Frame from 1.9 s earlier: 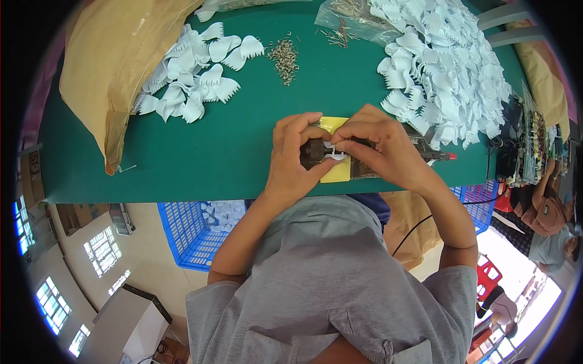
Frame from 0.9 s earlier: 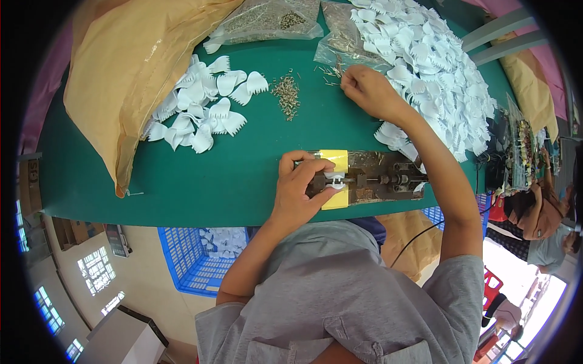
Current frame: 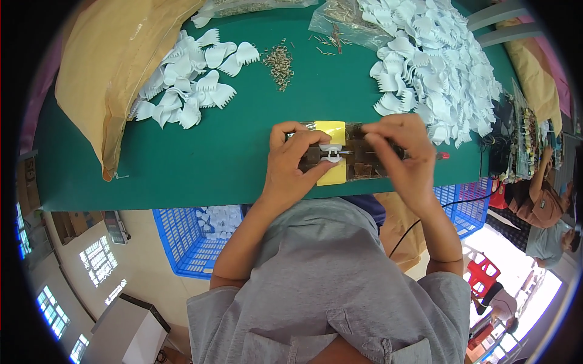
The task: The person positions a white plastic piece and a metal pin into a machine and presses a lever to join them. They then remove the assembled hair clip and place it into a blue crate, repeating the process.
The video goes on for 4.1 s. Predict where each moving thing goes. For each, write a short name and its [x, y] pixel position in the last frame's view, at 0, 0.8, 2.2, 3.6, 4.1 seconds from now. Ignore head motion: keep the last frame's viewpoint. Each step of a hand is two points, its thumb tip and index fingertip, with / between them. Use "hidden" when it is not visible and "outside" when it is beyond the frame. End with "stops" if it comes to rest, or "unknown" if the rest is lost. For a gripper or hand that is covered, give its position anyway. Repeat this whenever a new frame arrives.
small metal spring: hidden [289, 84] [332, 154] stops
right hand: [366, 145]/[365, 136] [295, 85]/[292, 80] [339, 161]/[340, 154] [341, 165]/[347, 155] [343, 165]/[349, 152]

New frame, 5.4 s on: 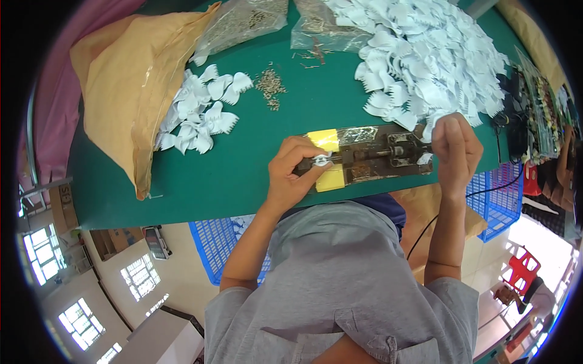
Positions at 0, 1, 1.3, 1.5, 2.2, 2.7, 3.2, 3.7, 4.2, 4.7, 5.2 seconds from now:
red-tipped press lever: [439, 147] [460, 149] [456, 148] [453, 148] [441, 147] stops
white plastic hair clip half: [242, 82] [242, 80] [241, 96] [318, 184] [326, 165] stops
white plastic hair clip half: hidden hidden hidden hidden [339, 122] [343, 101] [329, 149] [322, 157] stops
left hand: [327, 166]/[323, 155] [246, 85]/[246, 70] [246, 106]/[239, 94] [309, 186]/[314, 175] [321, 170]/[318, 161] [325, 171]/[316, 149] [329, 175]/[323, 152] [328, 174]/[305, 132] [326, 172]/[309, 131] [329, 171]/[325, 164] [323, 173]/[326, 165]
right hand: [449, 118]/[435, 136] [488, 123]/[478, 126] [414, 102]/[411, 91] [411, 96]/[402, 88] [341, 136]/[328, 113] [338, 109]/[332, 108] [329, 138]/[328, 140] [329, 156]/[329, 152] [338, 170]/[336, 162] [336, 158]/[333, 152] [335, 158]/[331, 153]

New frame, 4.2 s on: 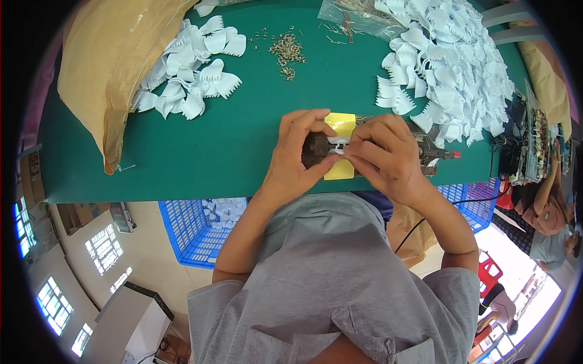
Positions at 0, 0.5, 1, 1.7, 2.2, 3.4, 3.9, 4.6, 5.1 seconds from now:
small metal spring: hidden hidden hidden hidden hidden [331, 55] [344, 143] [337, 147] [337, 146]
left hand: [332, 157]/[325, 110] [337, 158]/[338, 150] [331, 159]/[339, 151] [330, 153]/[324, 121] [340, 156]/[333, 123] [338, 156]/[332, 124] [337, 156]/[325, 119] [337, 157]/[322, 118] [340, 155]/[334, 130]
right hand: [350, 159]/[353, 150] [351, 146]/[348, 139] [348, 146]/[344, 138] [351, 135]/[347, 131] [316, 63]/[315, 55] [338, 60]/[336, 55] [351, 140]/[351, 136] [345, 150]/[349, 137] [341, 147]/[347, 132]

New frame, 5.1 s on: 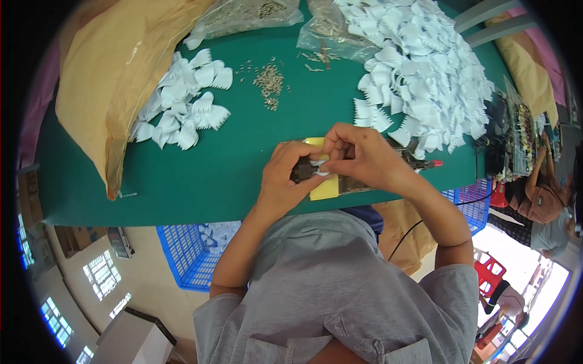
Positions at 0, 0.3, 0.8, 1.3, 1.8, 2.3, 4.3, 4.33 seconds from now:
white plastic hair clip half: hidden hidden [218, 116] [218, 116] [218, 116] [218, 116] [220, 102] [220, 102]
thin metal pin: hidden hidden [321, 72] [334, 166] [335, 167] [334, 169] hidden hidden
left hand: [324, 176]/[317, 153] [322, 175]/[320, 162] [327, 176]/[323, 163] [328, 178]/[321, 163] [326, 178]/[320, 163] [322, 175]/[319, 165] [225, 103]/[215, 99] [225, 104]/[216, 99]
right hand: [324, 168]/[329, 154] [359, 121]/[358, 116] [324, 73]/[326, 68] [344, 170]/[342, 162] [343, 172]/[343, 165] [452, 176]/[454, 167] [373, 120]/[365, 105] [372, 117]/[362, 102]

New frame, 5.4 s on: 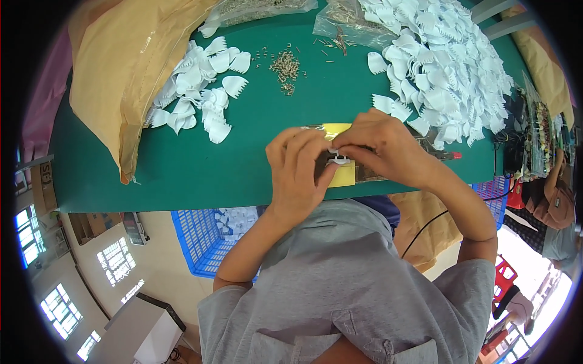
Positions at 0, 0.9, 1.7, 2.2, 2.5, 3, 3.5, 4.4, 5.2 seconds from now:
small metal spring: hidden hidden hidden hidden hidden [313, 79] [342, 155] stops
left hand: [331, 165]/[330, 141] [335, 168]/[332, 148] [337, 166]/[335, 149] [334, 167]/[335, 149] [336, 169]/[338, 151] [340, 168]/[342, 151] [342, 166]/[337, 151] stops
right hand: [346, 153]/[338, 143] [349, 94]/[353, 89] [359, 157]/[355, 149] [366, 130]/[366, 113] [311, 91]/[306, 80] [320, 80]/[319, 76] [353, 159]/[350, 151] [350, 161]/[353, 150] [438, 138]/[442, 128]

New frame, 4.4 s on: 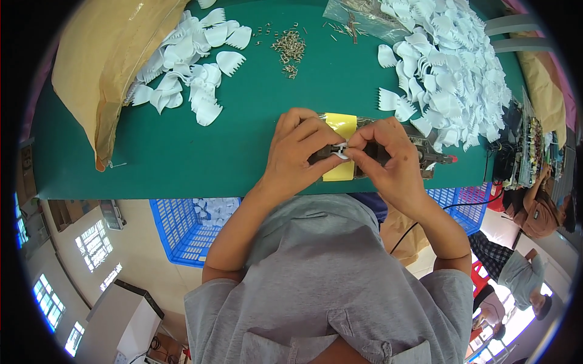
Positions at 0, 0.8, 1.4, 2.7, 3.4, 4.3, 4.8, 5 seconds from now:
white plastic hair clip half: [230, 62] [230, 62] [230, 62] [230, 62] [310, 136] [335, 154] stops
white plastic hair clip half: [386, 56] [386, 56] [386, 56] [386, 56] [387, 58] [337, 134] [341, 143] [338, 142]
left hand: [338, 160]/[337, 144] [343, 159]/[340, 144] [338, 156]/[333, 144] [209, 116]/[196, 94] [299, 144]/[301, 125] [325, 156]/[320, 98] [326, 161]/[333, 109] [324, 160]/[341, 122]
right hand: [351, 156]/[356, 144] [440, 142]/[446, 132] [457, 154]/[452, 153] [499, 120]/[482, 123] [389, 63]/[391, 49] [344, 140]/[340, 130] [352, 156]/[355, 143] [351, 161]/[355, 154]

